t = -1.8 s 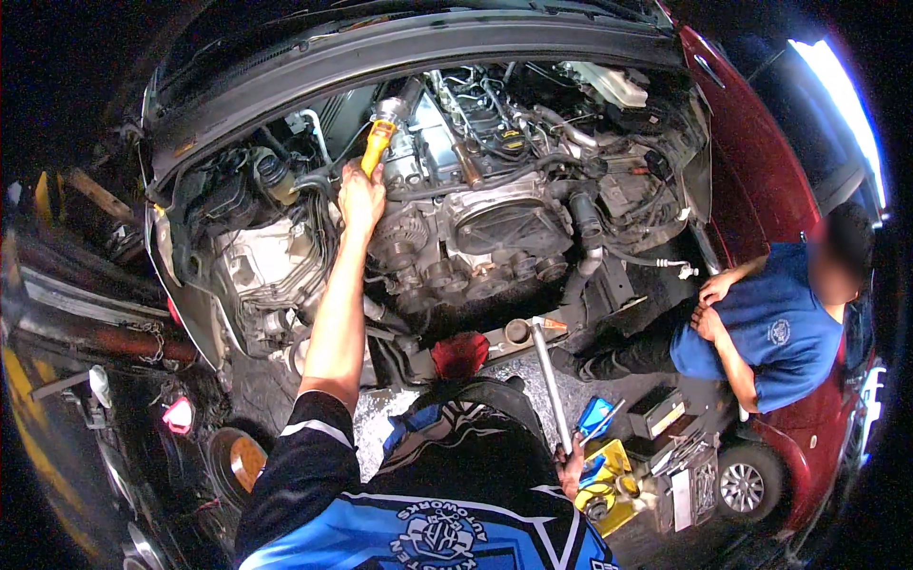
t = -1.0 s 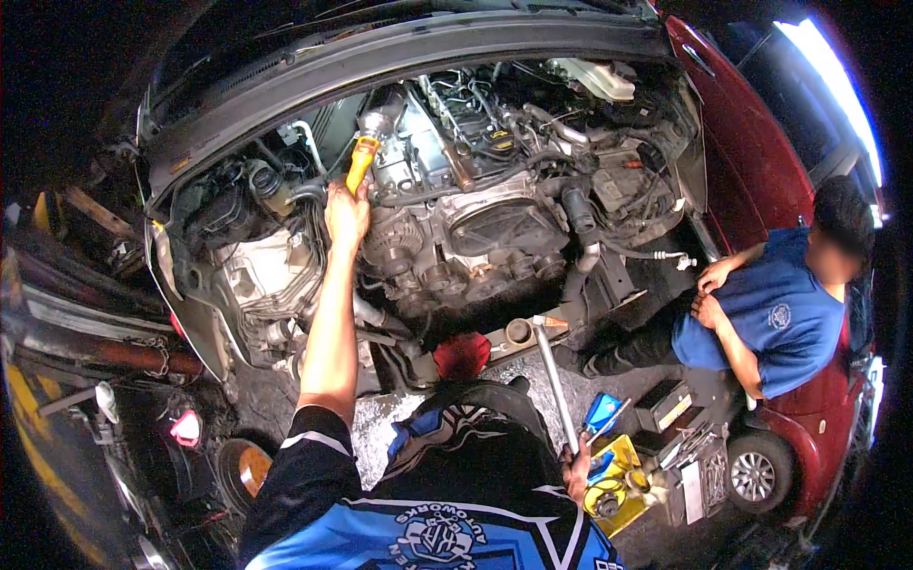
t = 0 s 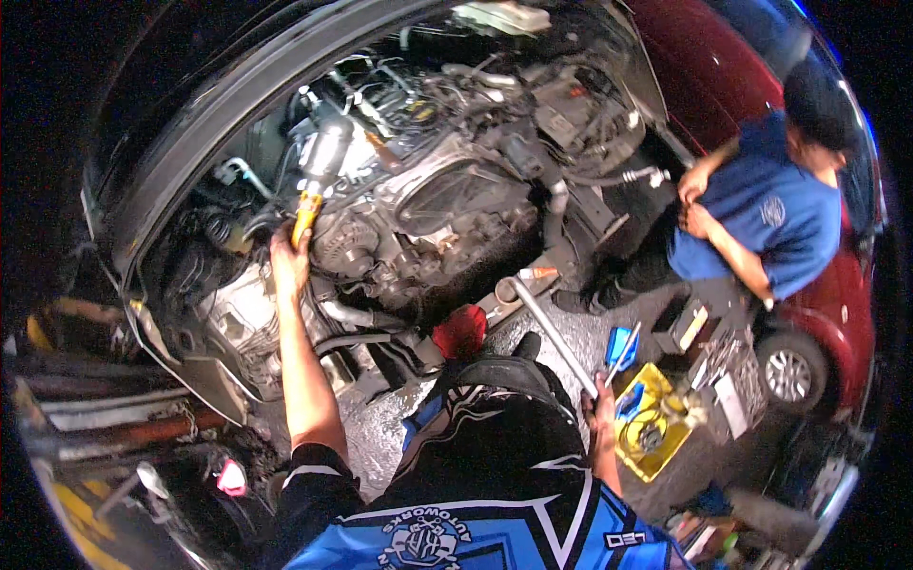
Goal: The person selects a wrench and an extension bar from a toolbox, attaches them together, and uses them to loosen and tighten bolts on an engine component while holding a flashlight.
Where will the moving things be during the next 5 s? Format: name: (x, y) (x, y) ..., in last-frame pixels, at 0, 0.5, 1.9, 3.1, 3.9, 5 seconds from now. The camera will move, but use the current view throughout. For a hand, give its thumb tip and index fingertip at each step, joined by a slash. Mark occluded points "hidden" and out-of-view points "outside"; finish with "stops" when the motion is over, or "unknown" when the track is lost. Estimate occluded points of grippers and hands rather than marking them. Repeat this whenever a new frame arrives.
long metal pipe: (553, 336) (529, 326) (535, 249) (497, 307) (501, 287) (519, 335)
extension bar with socket: (622, 356) (614, 322) (529, 199) (519, 238) (516, 222) (542, 279)
left hand: (308, 230)/(292, 221) (468, 301)/(459, 264) (515, 268)/(511, 254) (465, 345)/(447, 328) (495, 316)/(477, 304) (476, 351)/(465, 339)
right hand: (599, 377)/(596, 378) (591, 355)/(587, 356) (545, 230)/(532, 228) (526, 261)/(517, 259) (515, 249)/(511, 244) (558, 308)/(549, 304)

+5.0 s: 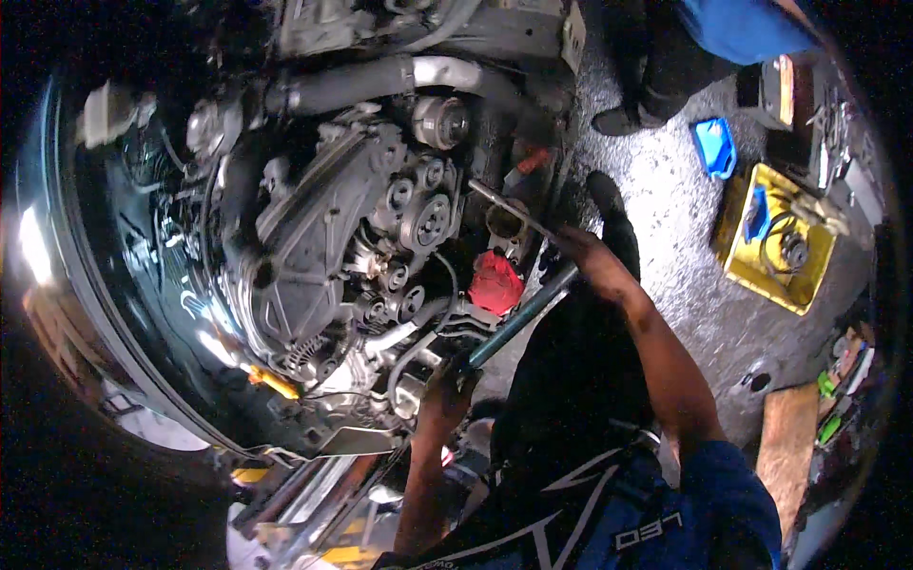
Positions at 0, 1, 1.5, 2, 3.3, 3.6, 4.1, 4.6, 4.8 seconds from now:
long metal pipe: (519, 319) (585, 332) (576, 285) (593, 277) hidden hidden hidden hidden hidden
extension bar with socket: (514, 211) (546, 275) (542, 259) (555, 255) (556, 314) (558, 311) (562, 314) (556, 337) (553, 360)
steel ratchet wrench: hidden hidden hidden hidden (583, 276) (580, 272) (585, 275) (581, 291) (580, 301)
left hand: (475, 373)/(462, 356) (509, 300)/(491, 296) (488, 272)/(470, 271) (482, 293)/(465, 290) (596, 288)/(589, 280) (595, 285)/(588, 279) (593, 283)/(585, 276) (582, 301)/(573, 295) (577, 324)/(563, 320)
right hand: (557, 243)/(547, 233) (594, 301)/(591, 284) (582, 266)/(572, 256) (593, 256)/(583, 250) (579, 270)/(574, 264) (577, 265)/(579, 262) (577, 262)/(577, 262) (578, 292)/(567, 280) (590, 282)/(577, 271)

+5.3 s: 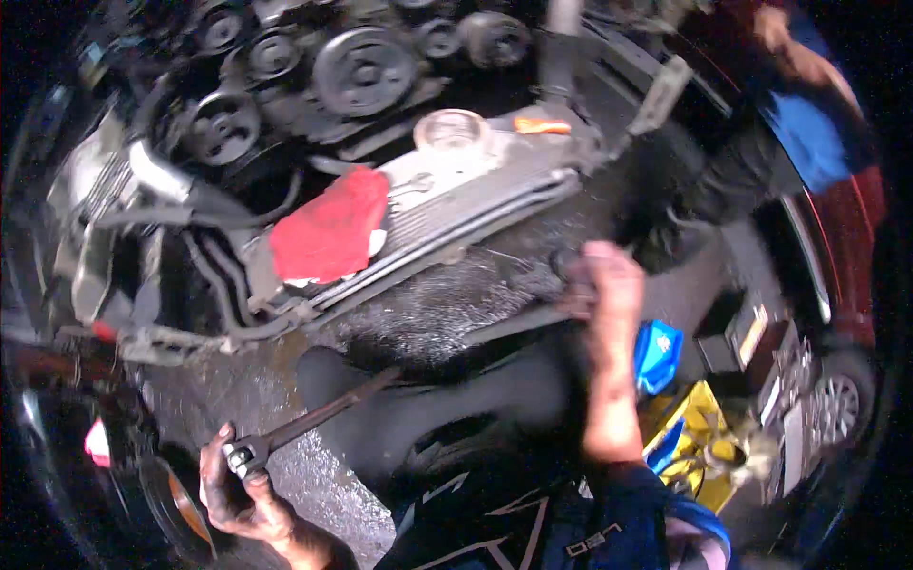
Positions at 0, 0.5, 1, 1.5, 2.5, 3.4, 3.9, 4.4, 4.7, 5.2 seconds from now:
long metal pipe: (516, 323) (416, 193) (225, 275) (253, 292) (256, 308) stops
extension bar with socket: hidden hidden hidden (221, 534) (307, 416) (359, 422) (491, 268) (542, 32) outside outside
steel ratchet wrench: (307, 422) (260, 452) (235, 473) (248, 462) (414, 301) (315, 226) stops
left hand: (250, 467)/(212, 425) (253, 474)/(217, 450) (247, 482)/(220, 460) (255, 477)/(230, 459) (347, 402)/(318, 395) (379, 421)/(358, 391) (513, 416)/(563, 384) (390, 157)/(368, 184) (390, 158)/(365, 189) (384, 159)/(358, 190)
right hand: (593, 247)/(585, 262) (623, 133)/(608, 166) (215, 360)/(236, 331) (281, 412)/(275, 398) (433, 332)/(437, 300) (319, 253)/(305, 222) (515, 322)/(479, 315) (569, 66)/(569, 54) (530, 6)/(525, 1) outside

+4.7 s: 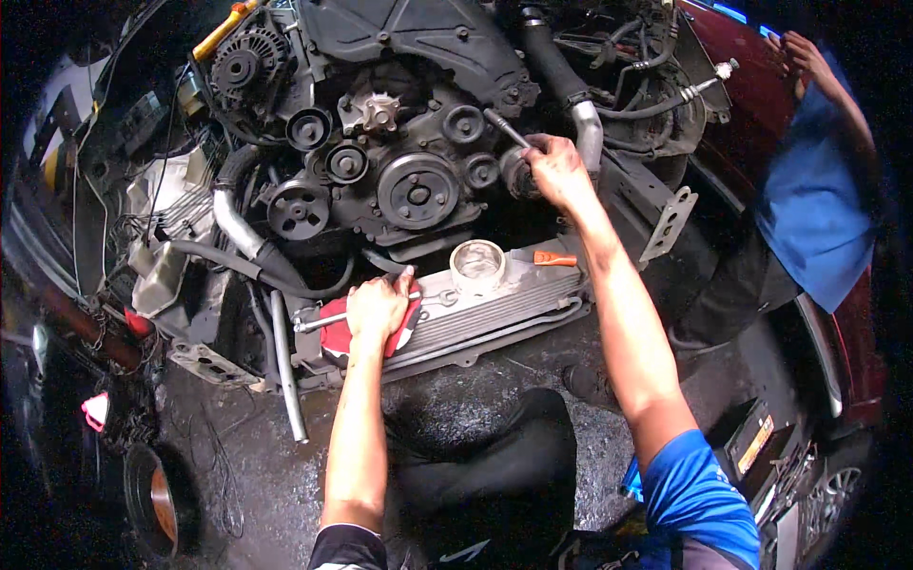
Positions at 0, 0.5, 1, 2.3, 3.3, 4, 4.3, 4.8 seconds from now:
extension bar with socket: (511, 133) (500, 117) (519, 122) (514, 122) (504, 118) (494, 117) (502, 116) (509, 119)
right hand: (528, 149)/(528, 141) (515, 116)/(506, 128) (534, 113)/(543, 121) (528, 128)/(529, 132) (525, 128)/(537, 108) (519, 127)/(526, 109) (528, 129)/(534, 113) (534, 129)/(545, 114)

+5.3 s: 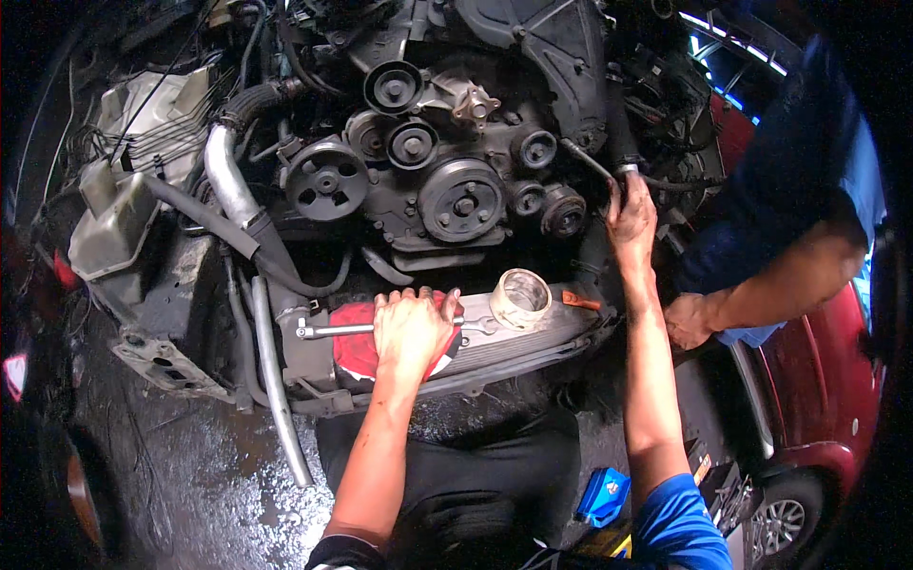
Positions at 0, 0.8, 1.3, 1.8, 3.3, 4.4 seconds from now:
left hand: (453, 295)/(425, 300) (450, 293)/(421, 302) (453, 295)/(425, 303) (453, 295)/(422, 298) (558, 152)/(564, 156) (546, 133)/(543, 138)
right hand: (614, 182)/(625, 168) (612, 193)/(618, 179) (611, 181)/(623, 166) (609, 185)/(622, 171) (607, 189)/(612, 178) (597, 186)/(603, 184)

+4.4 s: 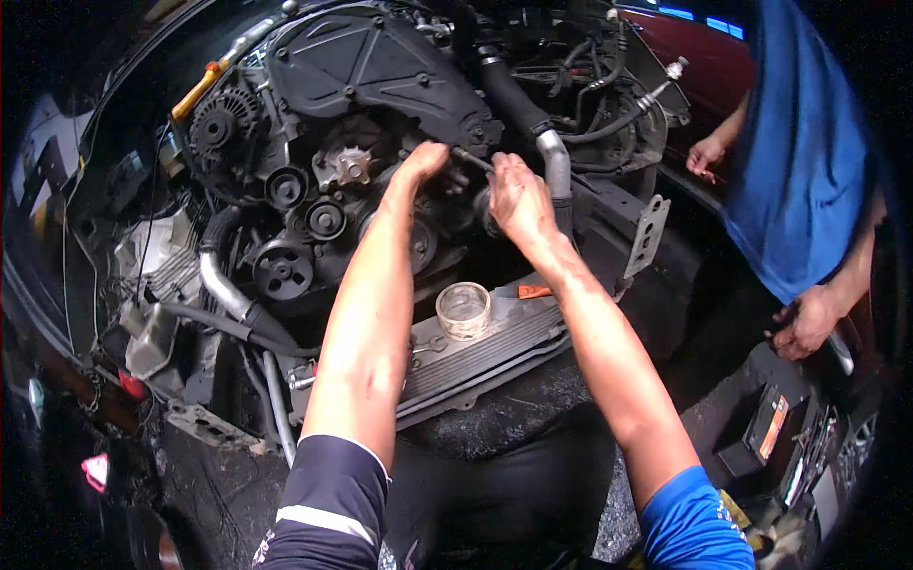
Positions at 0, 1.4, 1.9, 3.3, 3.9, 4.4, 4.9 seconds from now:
extension bar with socket: (476, 161) (468, 180) (461, 190) (536, 199) (515, 167) (552, 201) (560, 236)
left hand: (449, 143)/(455, 147) (453, 142)/(435, 150) (453, 144)/(425, 149) (356, 332)/(346, 334) (352, 334)/(333, 330) (351, 337)/(337, 336) (341, 340)/(314, 340)
right hand: (494, 173)/(501, 167) (484, 211)/(488, 193) (473, 230)/(477, 202) (549, 213)/(546, 215) (522, 173)/(521, 181) (562, 218)/(555, 225) (571, 252)/(563, 250)

